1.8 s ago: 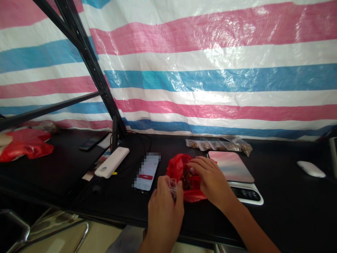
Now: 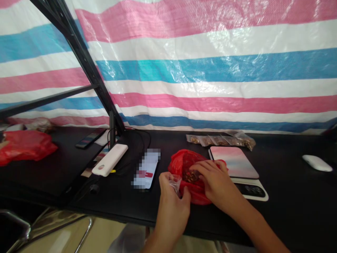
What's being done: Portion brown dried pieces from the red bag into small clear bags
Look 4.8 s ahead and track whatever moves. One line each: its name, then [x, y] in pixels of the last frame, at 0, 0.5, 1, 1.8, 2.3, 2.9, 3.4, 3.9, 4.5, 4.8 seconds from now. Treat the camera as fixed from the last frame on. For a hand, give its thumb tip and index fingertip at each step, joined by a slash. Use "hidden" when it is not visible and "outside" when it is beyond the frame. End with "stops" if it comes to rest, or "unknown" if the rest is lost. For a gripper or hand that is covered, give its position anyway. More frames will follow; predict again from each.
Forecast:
red plastic bag: [189, 174] [190, 174] [189, 175] [189, 174] [192, 168] [192, 168] [192, 168] [192, 168] [198, 172] [202, 172]
small clear zip bag: [175, 185] [171, 181] [169, 178] [169, 175] [176, 176] [178, 177] [179, 176] [168, 174] [172, 166] [172, 168]
small clear plastic cup: [192, 175] [189, 175] [189, 176] [190, 170] [187, 171] [188, 169] [184, 171] [197, 161] [196, 165] [195, 168]
left hand: [183, 186]/[176, 179] [181, 183]/[172, 174] [179, 175]/[172, 171] [178, 170]/[173, 167] [178, 174]/[182, 170] [186, 178]/[184, 163] [183, 178]/[181, 167] [174, 168]/[171, 170] [178, 166]/[176, 164] [180, 166]/[179, 164]
right hand: [204, 176]/[189, 172] [200, 176]/[187, 170] [195, 179]/[182, 172] [196, 173]/[186, 164] [189, 174]/[180, 165] [195, 173]/[182, 165] [191, 177]/[177, 171] [201, 164]/[193, 157] [200, 168]/[196, 164] [202, 171]/[194, 165]

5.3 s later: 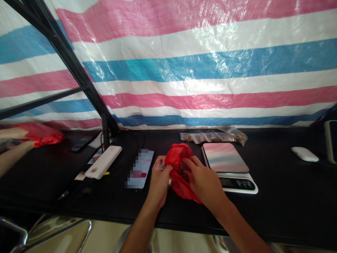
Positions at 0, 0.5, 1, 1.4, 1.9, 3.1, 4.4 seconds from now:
red plastic bag: [182, 171] [178, 171] [173, 172] [175, 171] [176, 172] [175, 172] [178, 167]
small clear zip bag: [163, 167] [161, 172] [154, 173] [152, 173] [151, 173] [149, 173] [167, 177]
small clear plastic cup: [185, 167] [187, 168] [182, 170] [181, 172] [179, 173] [178, 173] [172, 171]
left hand: [173, 165]/[171, 161] [173, 170]/[164, 167] [167, 177]/[162, 170] [167, 179]/[161, 169] [164, 167]/[158, 167] [164, 167]/[159, 165] [174, 175]/[169, 166]
right hand: [188, 169]/[182, 161] [194, 170]/[184, 162] [190, 172]/[181, 165] [185, 176]/[178, 169] [182, 179]/[176, 170] [181, 177]/[176, 168] [182, 181]/[161, 170]

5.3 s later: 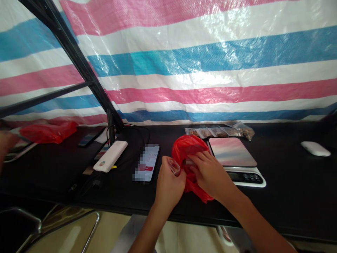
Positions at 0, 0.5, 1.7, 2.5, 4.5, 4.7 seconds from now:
red plastic bag: [189, 162] [186, 162] [183, 164] [182, 165] [191, 160] [191, 160]
small clear zip bag: [174, 167] [169, 166] [167, 168] [163, 167] [169, 165] [167, 166]
small clear plastic cup: [190, 162] [190, 163] [186, 164] [184, 168] [191, 162] [191, 162]
left hand: [181, 169]/[175, 166] [179, 168]/[175, 163] [172, 168]/[169, 164] [169, 165]/[165, 163] [177, 162]/[173, 162] unknown
right hand: [194, 165]/[186, 157] [194, 167]/[185, 159] [189, 168]/[182, 160] [191, 169]/[179, 163] unknown

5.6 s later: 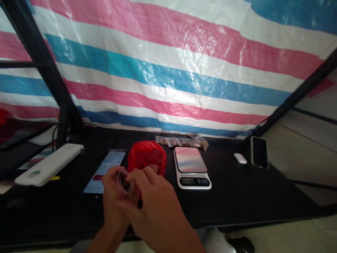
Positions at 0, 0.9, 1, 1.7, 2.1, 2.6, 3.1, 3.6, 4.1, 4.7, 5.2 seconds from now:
small clear zip bag: [125, 183] [189, 160] [189, 160] [189, 160] [189, 161] [188, 161] [190, 158] [163, 169] [157, 167] [160, 163] [191, 159]
left hand: [137, 175]/[123, 168] [153, 187]/[154, 178] [154, 189]/[158, 182] [151, 199]/[163, 204] [150, 200]/[161, 205] [147, 202]/[158, 206] [151, 200]/[161, 198] [161, 170]/[159, 166] [159, 170]/[163, 165] [164, 178]/[155, 160] [158, 180]/[159, 168]
right hand: [117, 207]/[123, 188] [211, 151]/[207, 150] [214, 152]/[209, 152] [204, 154]/[200, 153] [200, 153]/[198, 152] [199, 152]/[197, 153] [198, 150]/[195, 151] [162, 155]/[167, 154] [158, 159]/[155, 155] [165, 159]/[164, 153] [198, 147]/[198, 147]

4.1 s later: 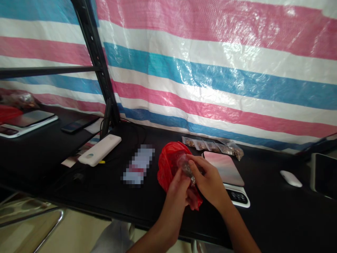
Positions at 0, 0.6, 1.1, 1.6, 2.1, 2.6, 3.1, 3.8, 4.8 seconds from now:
small clear zip bag: [187, 169] [191, 166] [224, 167] [224, 167] [224, 167] [224, 164] [180, 174] [183, 183] [185, 189]
left hand: [193, 174]/[192, 168] [196, 183]/[185, 162] [190, 183]/[191, 171] [192, 199]/[205, 198] [191, 203]/[206, 206] [191, 198]/[202, 199] [176, 171]/[174, 171] [182, 173]/[183, 177] [180, 179]/[182, 189]
right hand: [190, 161]/[184, 156] [198, 162]/[195, 156] [234, 155]/[232, 154] [250, 167]/[242, 162] [245, 165]/[239, 162] [220, 165]/[223, 159] [190, 181]/[192, 180] [193, 173]/[190, 178] [187, 181]/[184, 185]

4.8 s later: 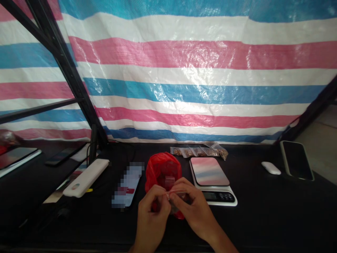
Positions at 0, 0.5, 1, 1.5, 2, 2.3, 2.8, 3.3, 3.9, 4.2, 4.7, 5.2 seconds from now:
red plastic bag: [164, 176] [166, 182] [167, 180] [164, 188] [172, 199] [167, 193] [171, 183] [171, 184] [177, 182] [172, 183] [169, 177] [163, 180]
small clear zip bag: [172, 201] [228, 167] [230, 161] [230, 161] [230, 161] [230, 161] [230, 161] [230, 161] [230, 161] [230, 161] [230, 158] [191, 150]
small clear plastic cup: [170, 181] [170, 181] [170, 181] [170, 181] hidden hidden hidden hidden [214, 158] [246, 178] stops
left hand: [166, 192]/[168, 202] [160, 194]/[165, 188] [161, 190]/[167, 186] [155, 183]/[160, 170] [151, 191]/[161, 171] [146, 198]/[162, 184] [165, 193]/[166, 178] [156, 192]/[164, 172] [162, 181]/[162, 167] [175, 191]/[179, 175] [177, 188]/[182, 178] [198, 165]/[200, 164]
right hand: [169, 193]/[168, 198] [229, 162]/[227, 162] [190, 173]/[186, 168] [172, 190]/[164, 183] [176, 206]/[171, 195] [178, 189]/[177, 184] [179, 192]/[172, 183] [176, 193]/[172, 186] [216, 162]/[211, 154] [246, 179]/[246, 173] [224, 158]/[226, 160] [201, 155]/[206, 156]

